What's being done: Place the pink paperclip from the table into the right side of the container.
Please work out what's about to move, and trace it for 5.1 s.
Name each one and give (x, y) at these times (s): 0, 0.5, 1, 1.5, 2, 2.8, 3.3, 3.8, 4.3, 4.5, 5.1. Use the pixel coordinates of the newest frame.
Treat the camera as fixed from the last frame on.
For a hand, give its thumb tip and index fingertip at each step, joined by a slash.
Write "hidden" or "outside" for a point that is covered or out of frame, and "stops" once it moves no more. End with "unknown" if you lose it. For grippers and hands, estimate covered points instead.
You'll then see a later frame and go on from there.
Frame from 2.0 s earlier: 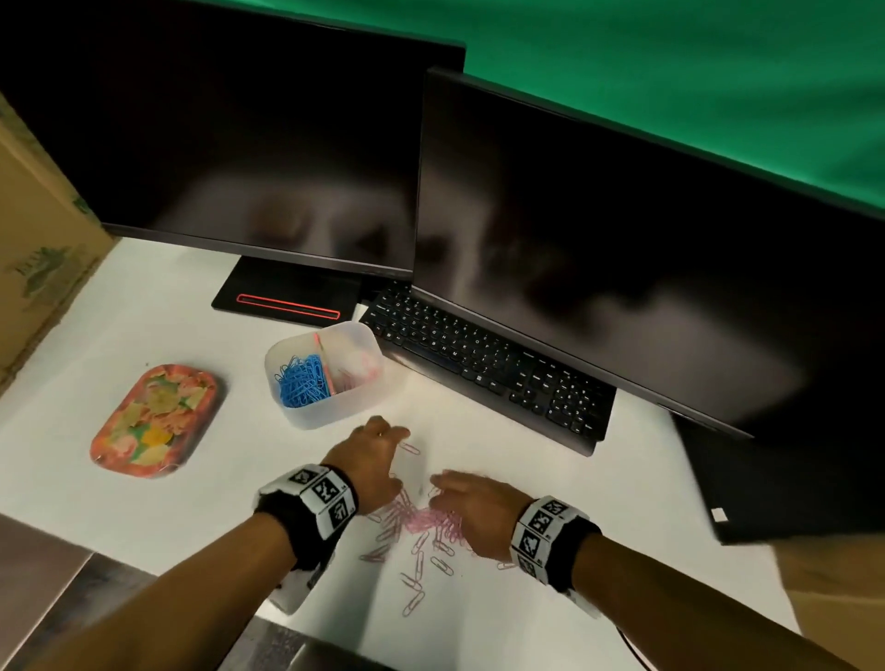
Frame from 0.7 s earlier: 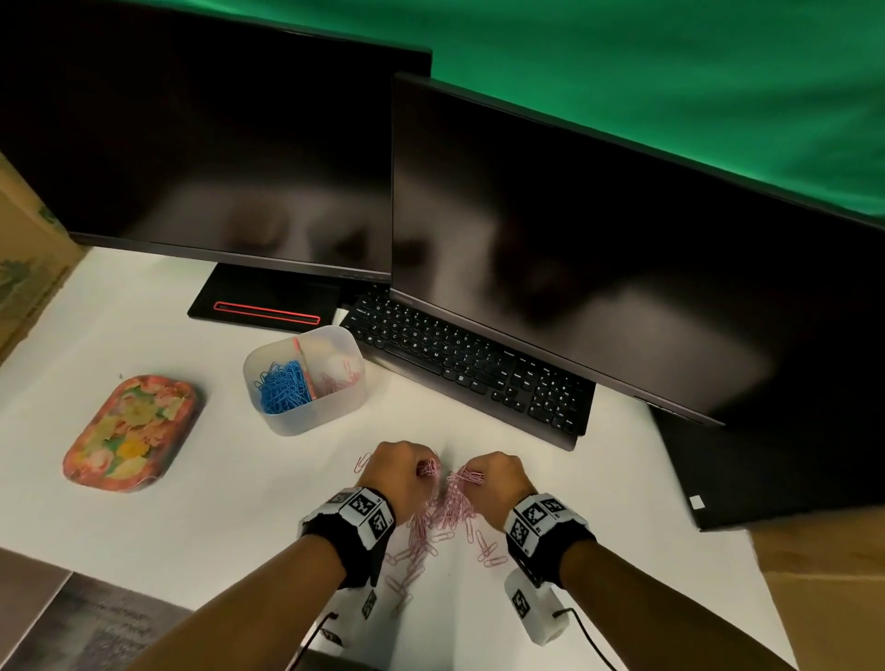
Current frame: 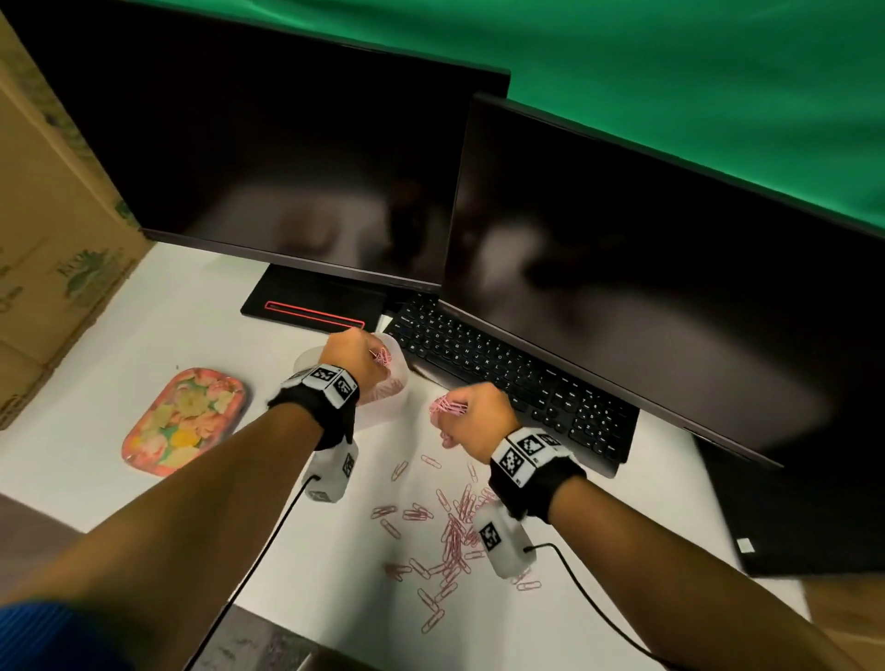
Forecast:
bunch of pink paperclips: (449, 407) (474, 525) (474, 525) (430, 560) (462, 533) (471, 547) (458, 507) (466, 455) (374, 367) (455, 531) (469, 535)
left hand: (388, 364)/(385, 359) (352, 412)/(361, 406) (380, 371)/(391, 368) (390, 491)/(406, 443) (385, 553)/(394, 475) (458, 572)/(458, 511) (440, 513)/(454, 516) (396, 390)/(395, 383) (350, 375)/(363, 371) (366, 418)/(375, 413) (459, 585)/(432, 550)
right hand: (434, 417)/(438, 424) (377, 362)/(376, 349) (477, 404)/(469, 397) (451, 517)/(409, 478) (520, 522)/(480, 464) (475, 580)/(478, 499) (458, 506)/(453, 506) (458, 464)/(460, 470) (378, 360)/(378, 357) (395, 362)/(391, 354) (513, 521)/(503, 476)

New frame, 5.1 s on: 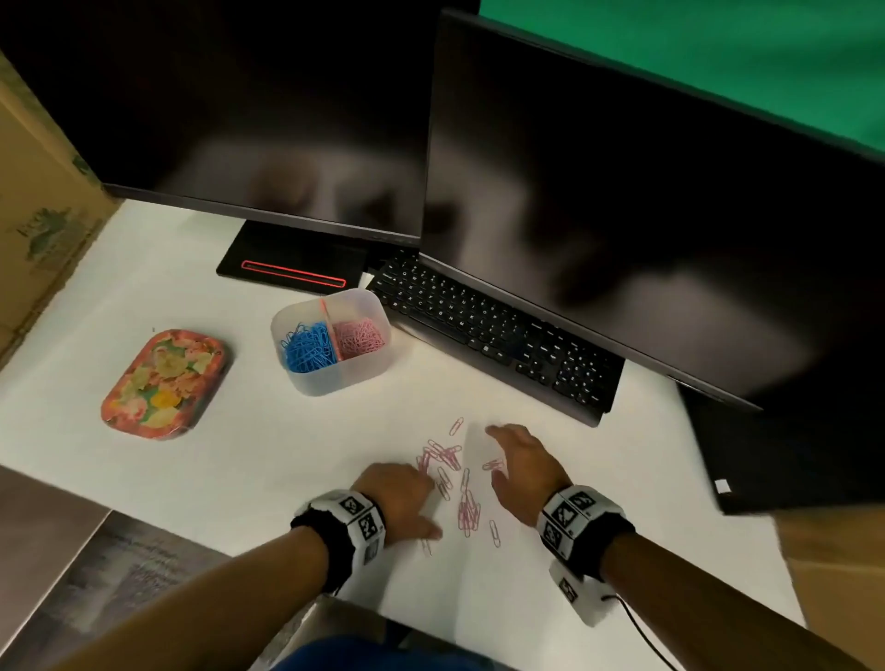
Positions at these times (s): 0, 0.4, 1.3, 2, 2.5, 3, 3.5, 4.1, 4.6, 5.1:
bunch of pink paperclips: (454, 484) (446, 492) (450, 504) (444, 501) (446, 479) (434, 419) (368, 316) (446, 482) stops
left hand: (444, 530)/(418, 499) (426, 543)/(396, 497) (417, 533)/(412, 431) (432, 546)/(425, 455) (440, 473)/(434, 480) (409, 404)/(411, 398) (339, 315)/(347, 309) (407, 479)/(414, 442) (420, 476)/(423, 440) (423, 490)/(426, 465)
right hand: (497, 470)/(488, 428) (473, 477)/(434, 429) (503, 539)/(501, 471) (457, 547)/(461, 460) (449, 473)/(446, 474) (435, 422)/(437, 431) (380, 320)/(383, 334) (472, 445)/(449, 411) (490, 497)/(484, 450) (452, 515)/(451, 456)

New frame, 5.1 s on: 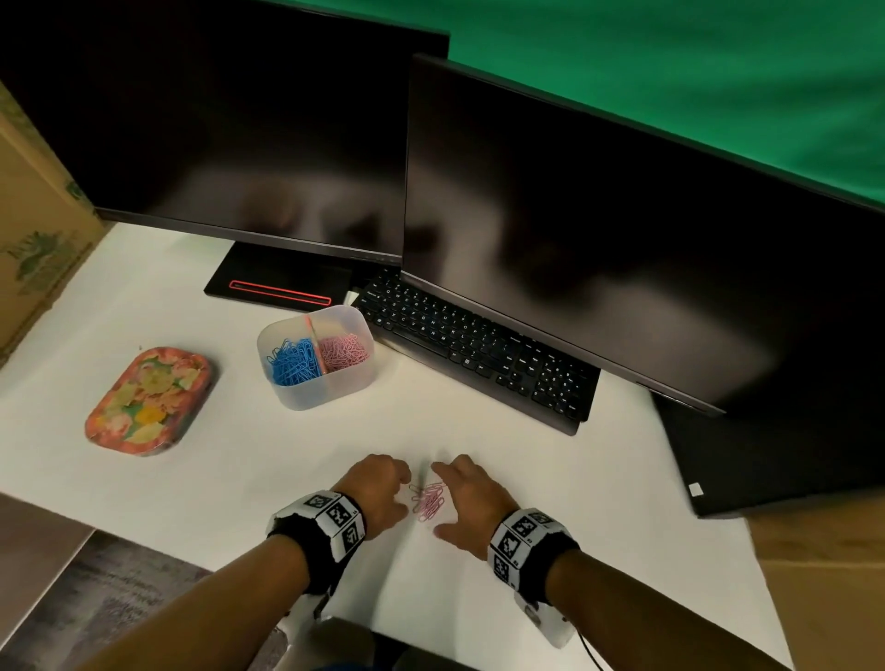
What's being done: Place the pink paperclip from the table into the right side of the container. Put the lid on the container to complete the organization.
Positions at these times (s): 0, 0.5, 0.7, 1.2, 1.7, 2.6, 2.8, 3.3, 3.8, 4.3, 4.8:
bunch of pink paperclips: (429, 499) (421, 488) (416, 478) (393, 372) (342, 351) (342, 351) (342, 351) (342, 351) (342, 351) (342, 351) hidden
orange floral container lid: (148, 400) (148, 400) (148, 400) (148, 400) (148, 400) (148, 400) (148, 400) (148, 400) (156, 385) (277, 313) (328, 333)
left hand: (406, 500)/(409, 477) (416, 481)/(421, 483) (403, 468)/(414, 471) (363, 463)/(376, 454) (395, 459)/(410, 456) (401, 467)/(407, 458) (379, 388)/(379, 386) (309, 322)/(315, 325) (207, 426)/(146, 379) (278, 368)/(264, 291) (320, 386)/(329, 311)
right hand: (435, 524)/(434, 466) (427, 486)/(424, 483) (424, 475)/(420, 469) (375, 370)/(380, 380) (378, 340)/(370, 330) (429, 464)/(423, 468) (395, 386)/(392, 394) (349, 337)/(350, 340) (324, 382)/(323, 378) (360, 330)/(357, 317) (355, 339)/(352, 311)

